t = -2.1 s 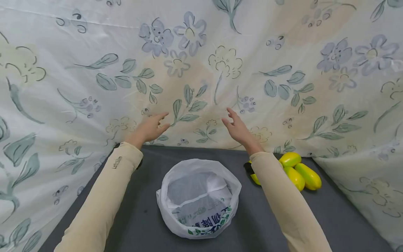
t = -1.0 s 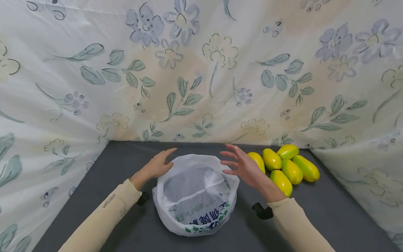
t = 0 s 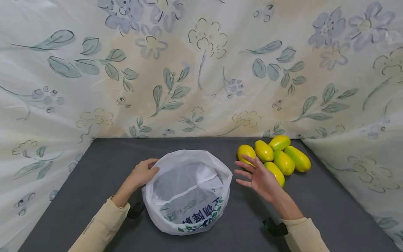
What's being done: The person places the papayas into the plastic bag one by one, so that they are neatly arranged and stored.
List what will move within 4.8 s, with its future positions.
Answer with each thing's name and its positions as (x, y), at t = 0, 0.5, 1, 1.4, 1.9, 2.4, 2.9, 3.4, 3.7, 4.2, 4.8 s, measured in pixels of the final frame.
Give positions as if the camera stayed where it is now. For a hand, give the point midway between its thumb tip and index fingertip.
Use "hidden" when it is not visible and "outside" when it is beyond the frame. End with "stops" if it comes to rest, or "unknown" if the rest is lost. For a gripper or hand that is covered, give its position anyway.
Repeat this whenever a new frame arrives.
yellow-green papaya: (275, 174) (275, 174) (275, 174) (275, 174) (275, 174) (275, 174) (263, 172) (263, 174) (264, 171) (249, 164) (222, 162)
right hand: (249, 157) (266, 155) (285, 160) (299, 166) (299, 168) (290, 171) (281, 171) (280, 171) (282, 169) (267, 161) (236, 158)

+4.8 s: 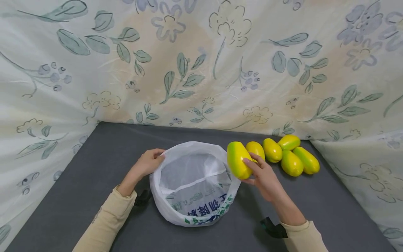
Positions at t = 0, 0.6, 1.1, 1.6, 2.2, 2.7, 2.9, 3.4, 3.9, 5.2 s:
yellow-green papaya: (239, 160) (209, 170) (191, 177) (179, 181) (175, 183) stops
right hand: (248, 155) (214, 164) (195, 171) (183, 175) (181, 175) (182, 175) (181, 175) (185, 172) (200, 163) (265, 148)

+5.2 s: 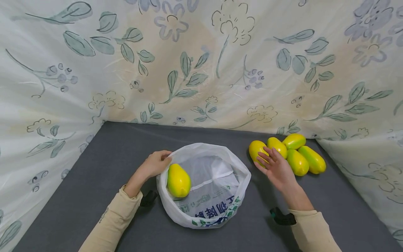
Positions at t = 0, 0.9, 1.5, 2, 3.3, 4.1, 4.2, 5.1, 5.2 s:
yellow-green papaya: (258, 153) (258, 153) (258, 153) (260, 154) (259, 152) (251, 150) (249, 150) (226, 169) (224, 171)
right hand: (269, 147) (281, 152) (275, 153) (270, 153) (270, 151) (261, 150) (259, 150) (238, 166) (235, 169)

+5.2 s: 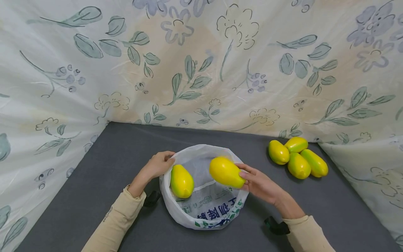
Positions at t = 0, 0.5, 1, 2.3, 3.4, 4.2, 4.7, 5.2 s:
yellow-green papaya: (227, 172) (216, 190) (210, 200) (201, 208) (200, 210) stops
right hand: (238, 171) (226, 184) (218, 194) (207, 202) (205, 205) (204, 202) (205, 204) (206, 205)

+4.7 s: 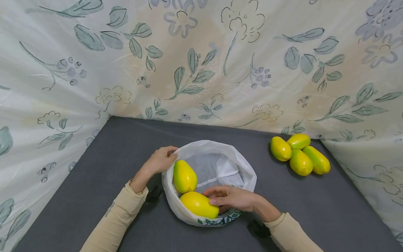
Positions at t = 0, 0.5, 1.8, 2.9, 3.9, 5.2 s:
right hand: (207, 200) (208, 201) (239, 177) (270, 156) (289, 151) (318, 147)

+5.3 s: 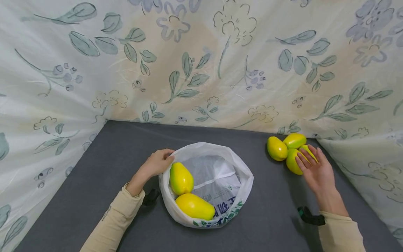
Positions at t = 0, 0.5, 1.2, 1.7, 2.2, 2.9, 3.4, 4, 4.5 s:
yellow-green papaya: (308, 153) (308, 153) (308, 153) (308, 153) (308, 153) (308, 153) (313, 159) (314, 160) (325, 157)
right hand: (316, 148) (327, 152) (339, 152) (343, 157) (342, 159) (332, 158) (328, 158) (327, 160) (338, 158)

